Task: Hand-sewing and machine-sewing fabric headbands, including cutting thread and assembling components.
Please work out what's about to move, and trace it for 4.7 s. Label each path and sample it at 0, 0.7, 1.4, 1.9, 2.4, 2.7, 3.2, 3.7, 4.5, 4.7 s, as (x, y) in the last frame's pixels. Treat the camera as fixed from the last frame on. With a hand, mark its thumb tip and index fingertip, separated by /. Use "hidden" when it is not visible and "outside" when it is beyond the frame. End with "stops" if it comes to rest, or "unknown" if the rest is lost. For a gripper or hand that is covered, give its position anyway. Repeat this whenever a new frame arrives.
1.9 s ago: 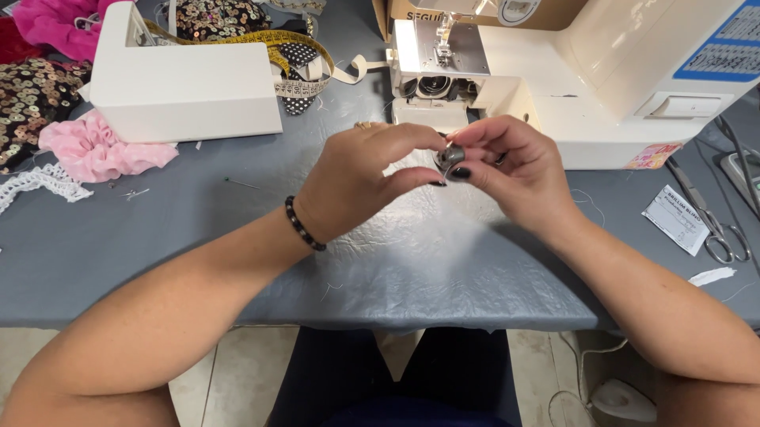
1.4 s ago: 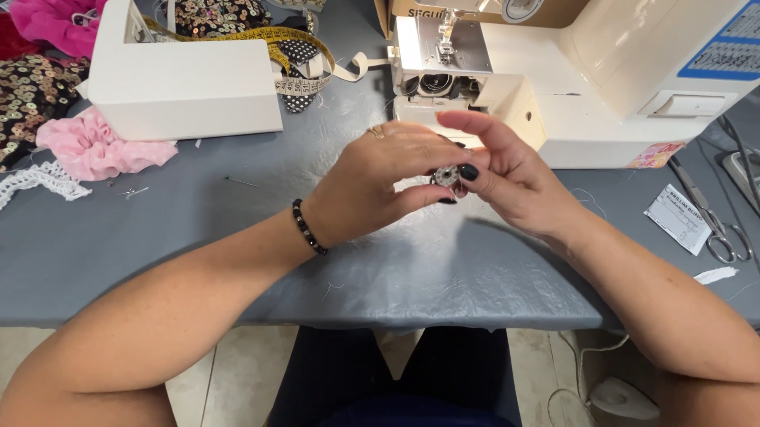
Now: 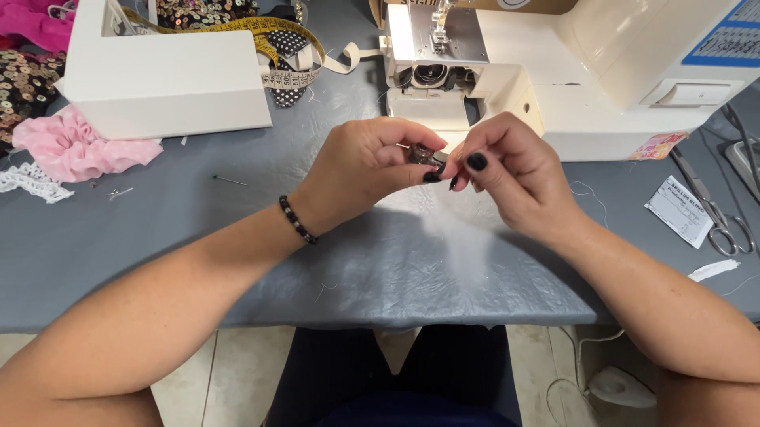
metal bobbin case: (425, 157) (423, 152) (400, 93) (413, 86) (423, 80) (429, 77) stops
left hand: (427, 173)/(434, 142) (440, 164)/(452, 133) (401, 105)/(407, 76) (453, 116)/(456, 110) (453, 69)/(441, 90) (440, 80)/(425, 41) (427, 67)/(437, 13) (420, 116)/(400, 95) (480, 162)/(452, 126) (471, 109)/(481, 53)
right hand: (470, 154)/(459, 157) (464, 157)/(453, 161) (446, 242)/(434, 238) (431, 268)/(436, 246) (434, 272)/(455, 251) (437, 269)/(454, 252) (432, 266)/(439, 251) (465, 206)/(461, 195) (475, 80)/(463, 76) (466, 88)/(466, 93)

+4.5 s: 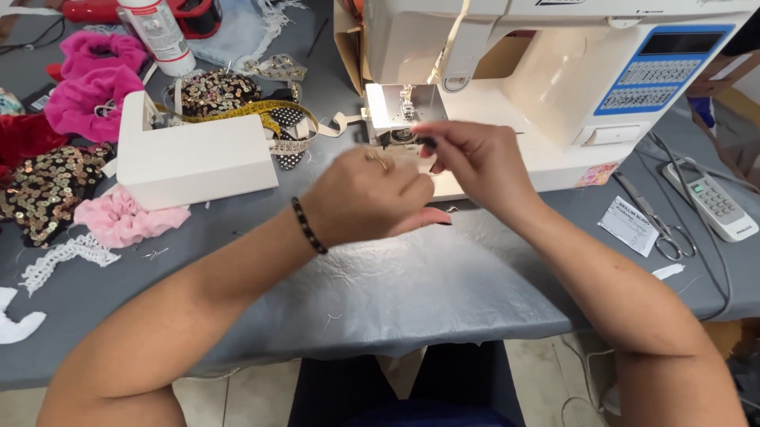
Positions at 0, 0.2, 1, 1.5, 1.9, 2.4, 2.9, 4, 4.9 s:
white sewing thread: hidden hidden (419, 105) (430, 139) (402, 93) hidden hidden hidden hidden
left hand: (444, 207)/(418, 182) (433, 167)/(434, 128) (385, 96)/(396, 99) (416, 140)/(413, 146) (392, 113)/(384, 127) (393, 113)/(380, 135) (391, 116)/(384, 135) (391, 114)/(386, 132) (396, 107)/(393, 124)
right hand: (434, 146)/(425, 143) (431, 149)/(431, 152) (428, 112)/(438, 125) (445, 139)/(450, 145) (460, 87)/(473, 105) (460, 57)/(467, 56) (453, 72)/(457, 69) (445, 78)/(442, 75) (442, 81)/(432, 79)

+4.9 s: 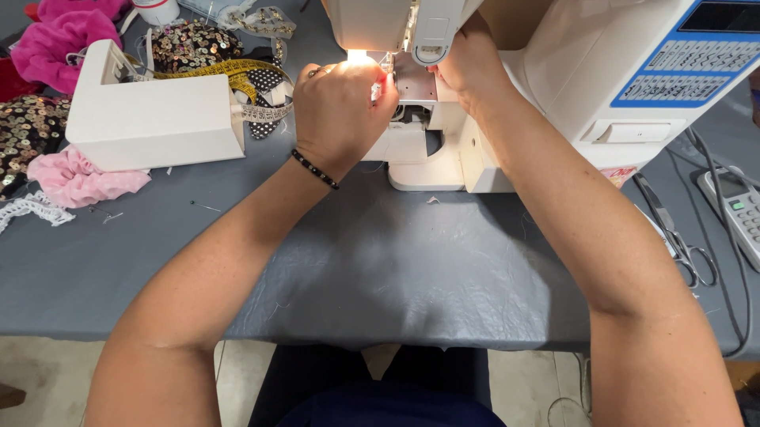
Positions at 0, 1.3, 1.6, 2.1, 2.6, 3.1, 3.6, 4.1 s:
white sewing thread: hidden hidden hidden (379, 65) (386, 71) (410, 68) (417, 62) (420, 75)
left hand: (380, 78)/(377, 98) (379, 109)/(376, 99) (375, 116)/(382, 84) (376, 118)/(375, 90) (385, 118)/(390, 85) (369, 122)/(357, 84) (358, 125)/(367, 106) (353, 122)/(369, 106)
right hand: (439, 50)/(429, 47) (392, 87)/(400, 83) (400, 83)/(408, 88) (394, 81)/(398, 78) (389, 88)/(398, 93) (466, 37)/(461, 41) (469, 53)/(483, 48) (457, 36)/(480, 56)

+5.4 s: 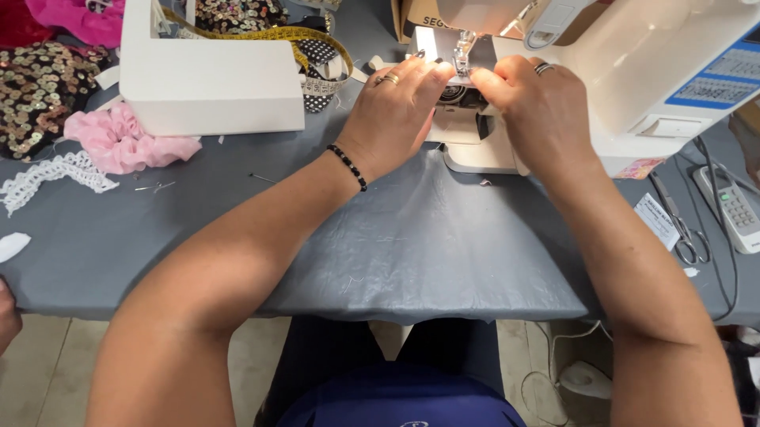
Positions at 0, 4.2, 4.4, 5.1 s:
white sewing thread: hidden (483, 106) (490, 105) (504, 100)
left hand: (425, 99)/(447, 73) (504, 183)/(495, 193) (486, 210)/(500, 242) (445, 76)/(455, 80)

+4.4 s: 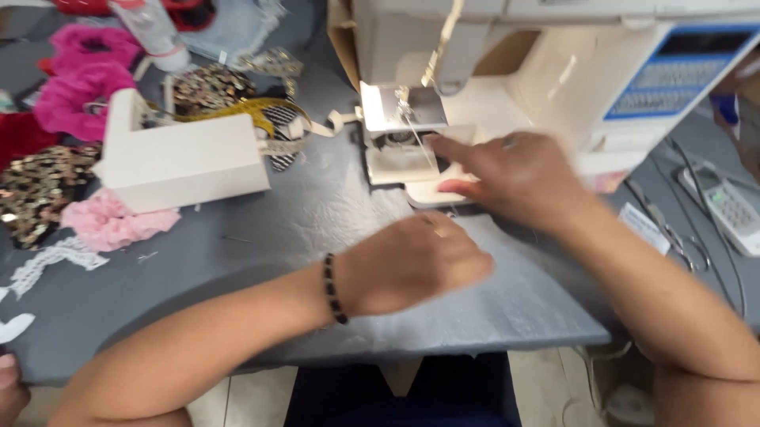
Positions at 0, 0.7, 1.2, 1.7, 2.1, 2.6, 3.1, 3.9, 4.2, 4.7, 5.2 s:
white sewing machine extension table: (184, 159) (184, 159) (184, 159) (184, 159) (184, 159) (184, 159) (184, 159) (204, 158) (280, 134) (438, 166) (419, 158)
white hinged bobbin cover: (401, 166) (401, 166) (401, 166) (401, 166) (401, 166) (404, 167) (404, 151) (419, 138) (419, 138) hidden hidden
white sewing thread: (423, 148) (442, 139) (428, 125) (415, 111) (411, 125) (428, 117) (443, 109) hidden hidden hidden hidden
left hand: (436, 245)/(449, 276) (400, 119)/(408, 122) (379, 133)/(380, 154) (438, 205)/(448, 203) (424, 188)/(413, 128) (402, 191)/(411, 130) (343, 159)/(357, 171) (202, 203)/(192, 112) (272, 202)/(265, 107) (427, 213)/(439, 137) (419, 200)/(392, 113)
right hand: (456, 173)/(447, 136) (455, 161)/(457, 152) (427, 229)/(436, 187) (444, 118)/(433, 115) (433, 151)/(438, 159) (478, 72)/(494, 77) (479, 108)/(488, 120) (520, 154)/(514, 148) (546, 146)/(530, 135) (469, 214)/(483, 149) (448, 203)/(471, 147)

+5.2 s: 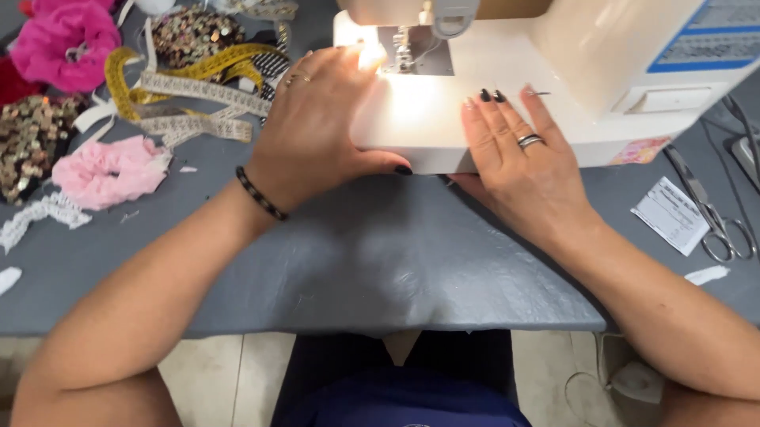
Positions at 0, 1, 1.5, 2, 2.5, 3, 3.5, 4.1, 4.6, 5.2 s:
light pink fabric scrunchie: (109, 173) (109, 173) (109, 173) (109, 173) (144, 164) (340, 205) (366, 227) (364, 238) (367, 228) (350, 258)
left hand: (408, 167)/(378, 63) (264, 42)/(251, 51) (184, 55)/(194, 72) (105, 115)/(94, 129) (138, 191)/(121, 189) (332, 237)/(321, 229) (382, 275)/(377, 192) (346, 207)/(357, 219) (363, 237)/(368, 169) (363, 212)/(380, 206)
right hand: (441, 172)/(470, 105) (469, 169)/(479, 124) (475, 161)/(484, 131) (484, 161)/(483, 130) (459, 177)/(457, 159) (370, 213)/(373, 202) (377, 225)/(388, 225) (414, 202)/(420, 199) (412, 212)/(421, 205) (402, 210)/(411, 208)

